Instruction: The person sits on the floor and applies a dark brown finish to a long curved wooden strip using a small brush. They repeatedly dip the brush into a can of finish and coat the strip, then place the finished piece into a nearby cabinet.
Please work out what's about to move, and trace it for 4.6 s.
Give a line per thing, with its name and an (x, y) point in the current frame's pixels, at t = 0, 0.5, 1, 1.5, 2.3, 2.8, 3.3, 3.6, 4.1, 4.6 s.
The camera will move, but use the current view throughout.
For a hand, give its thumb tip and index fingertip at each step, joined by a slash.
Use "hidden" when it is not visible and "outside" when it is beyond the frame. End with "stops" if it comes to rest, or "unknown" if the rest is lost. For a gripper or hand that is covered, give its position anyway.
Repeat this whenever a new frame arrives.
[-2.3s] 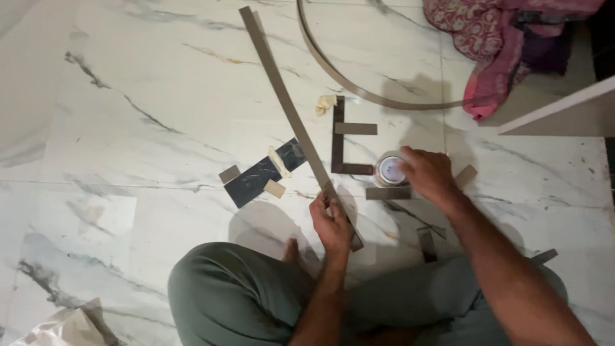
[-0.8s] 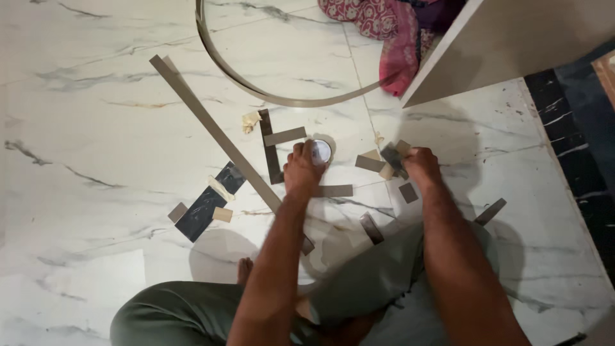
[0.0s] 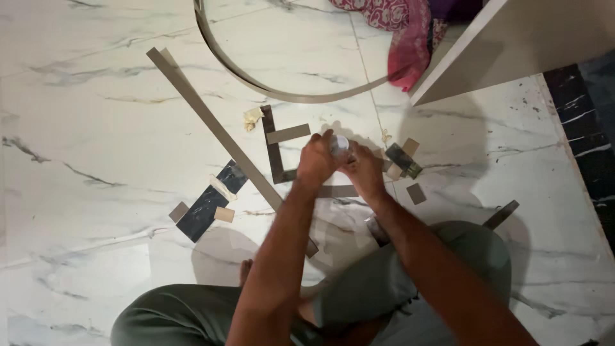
round can lid: (338, 145) (329, 135) (323, 131) stops
short flat applicator strip: (338, 191) (338, 191) (338, 191) (332, 198) (307, 221) (328, 192) (346, 148) (336, 148) stops
left hand: (346, 153)/(331, 129) (319, 128)/(326, 131) (295, 151)/(301, 154) (268, 222)/(272, 217) (308, 208)/(303, 192) (306, 203)/(299, 190) (374, 169)/(337, 147) (370, 168)/(343, 149) (372, 170)/(343, 147) (372, 174)/(346, 148)
right hand: (336, 163)/(346, 142) (351, 166)/(362, 133) (355, 164)/(370, 131) (355, 198)/(347, 191) (343, 219)/(334, 213) (366, 192)/(366, 188) (373, 144)/(373, 139) (360, 151)/(357, 146) (363, 150)/(361, 144) (363, 151)/(363, 150)

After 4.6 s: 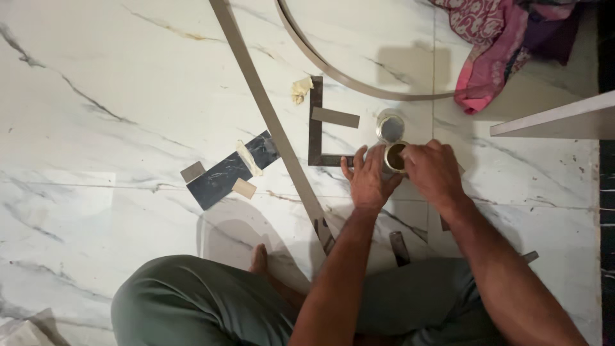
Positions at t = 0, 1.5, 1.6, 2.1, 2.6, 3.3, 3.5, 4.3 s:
right hand: (407, 156)/(405, 155) (421, 162)/(411, 156) (421, 167)/(404, 155) (419, 164)/(410, 156) (419, 154)/(417, 147) (416, 157)/(412, 154) (412, 161)/(407, 160) (417, 167)/(403, 165)

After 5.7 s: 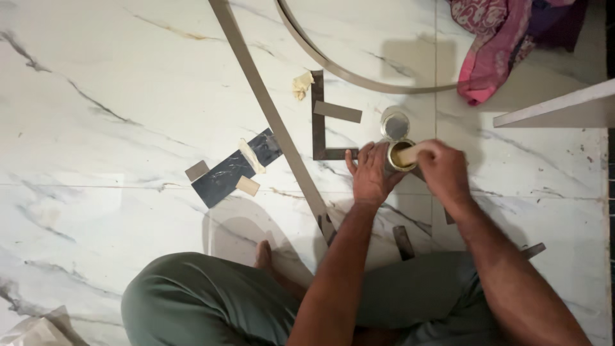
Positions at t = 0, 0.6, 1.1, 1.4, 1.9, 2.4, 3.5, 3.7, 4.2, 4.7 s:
short flat applicator strip: (410, 154) (413, 148) (410, 156) (408, 154) (411, 151) (434, 153) (442, 153) stops
left hand: (404, 174)/(385, 144) (403, 174)/(384, 143) (403, 177)/(386, 146) (403, 177)/(385, 146) (403, 176)/(385, 144) (406, 172)/(383, 133) (294, 200)/(299, 203) (294, 202)/(304, 205) (305, 207)/(305, 210) (307, 206)/(307, 215)
right hand: (422, 150)/(418, 145) (421, 152)/(416, 149) (429, 155)/(416, 151) (428, 149)/(415, 147) (424, 152)/(417, 148) (456, 163)/(455, 151) (461, 162)/(464, 147) (457, 161)/(461, 148) stops

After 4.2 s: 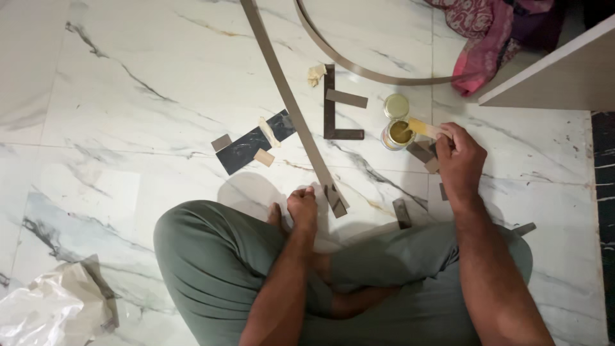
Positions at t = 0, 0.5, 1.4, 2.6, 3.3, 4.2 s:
long brown edging strip: (285, 94) (285, 94) (289, 93) (310, 92) (306, 90) (296, 94)
short flat applicator strip: (430, 130) (430, 130) (433, 129) (427, 134) (433, 132) (361, 155)
left hand: (311, 188)/(311, 192) (312, 185)/(312, 195) (322, 188)/(322, 197) (333, 196)/(336, 186) (340, 198)/(343, 192) (344, 197)/(345, 183)
right hand: (440, 135)/(445, 125) (441, 136)/(445, 127) (445, 135)/(449, 127) (441, 139)/(443, 129) (449, 136)/(451, 128) (380, 165)/(379, 157)

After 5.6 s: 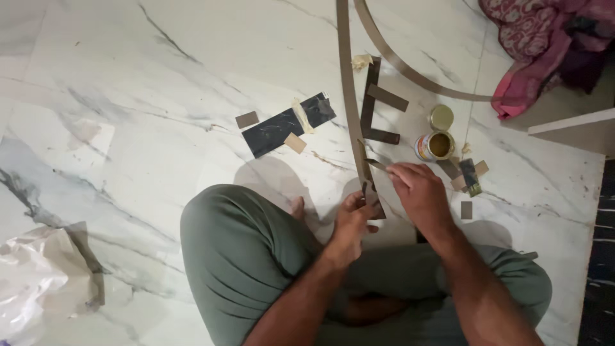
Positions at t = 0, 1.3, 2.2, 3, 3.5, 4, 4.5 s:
short flat applicator strip: (381, 166) (379, 192) (384, 187) (381, 170) (397, 194) (385, 173) (383, 186)
left hand: (373, 207)/(371, 195) (371, 202)/(368, 191) (367, 202)/(365, 188) (368, 198)/(367, 186) (365, 198)/(363, 186) (373, 203)/(369, 188) (373, 202)/(370, 184)
right hand: (391, 177)/(391, 167) (392, 209)/(387, 197) (402, 193)/(400, 194) (397, 192)/(397, 180) (427, 214)/(415, 202) (399, 186)/(397, 174) (391, 189)/(390, 183)

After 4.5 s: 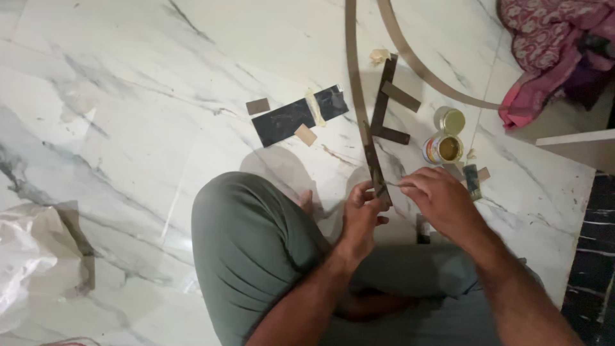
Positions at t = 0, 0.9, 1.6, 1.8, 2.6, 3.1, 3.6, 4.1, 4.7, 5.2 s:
long brown edging strip: (355, 82) (351, 78) (354, 77) (353, 74) (358, 74) (358, 71) (362, 71) (357, 74) stops
short flat applicator strip: (396, 185) (388, 169) (402, 202) (425, 196) (407, 175) (414, 187) (407, 195) (387, 122) (392, 142) (392, 173)
right hand: (405, 189)/(403, 183) (399, 175)/(396, 168) (432, 225)/(416, 209) (435, 202)/(434, 195) (425, 180)/(421, 173) (439, 196)/(433, 185) (423, 198)/(421, 192) (401, 129)/(399, 121) (408, 147)/(404, 140) (404, 179)/(401, 172)

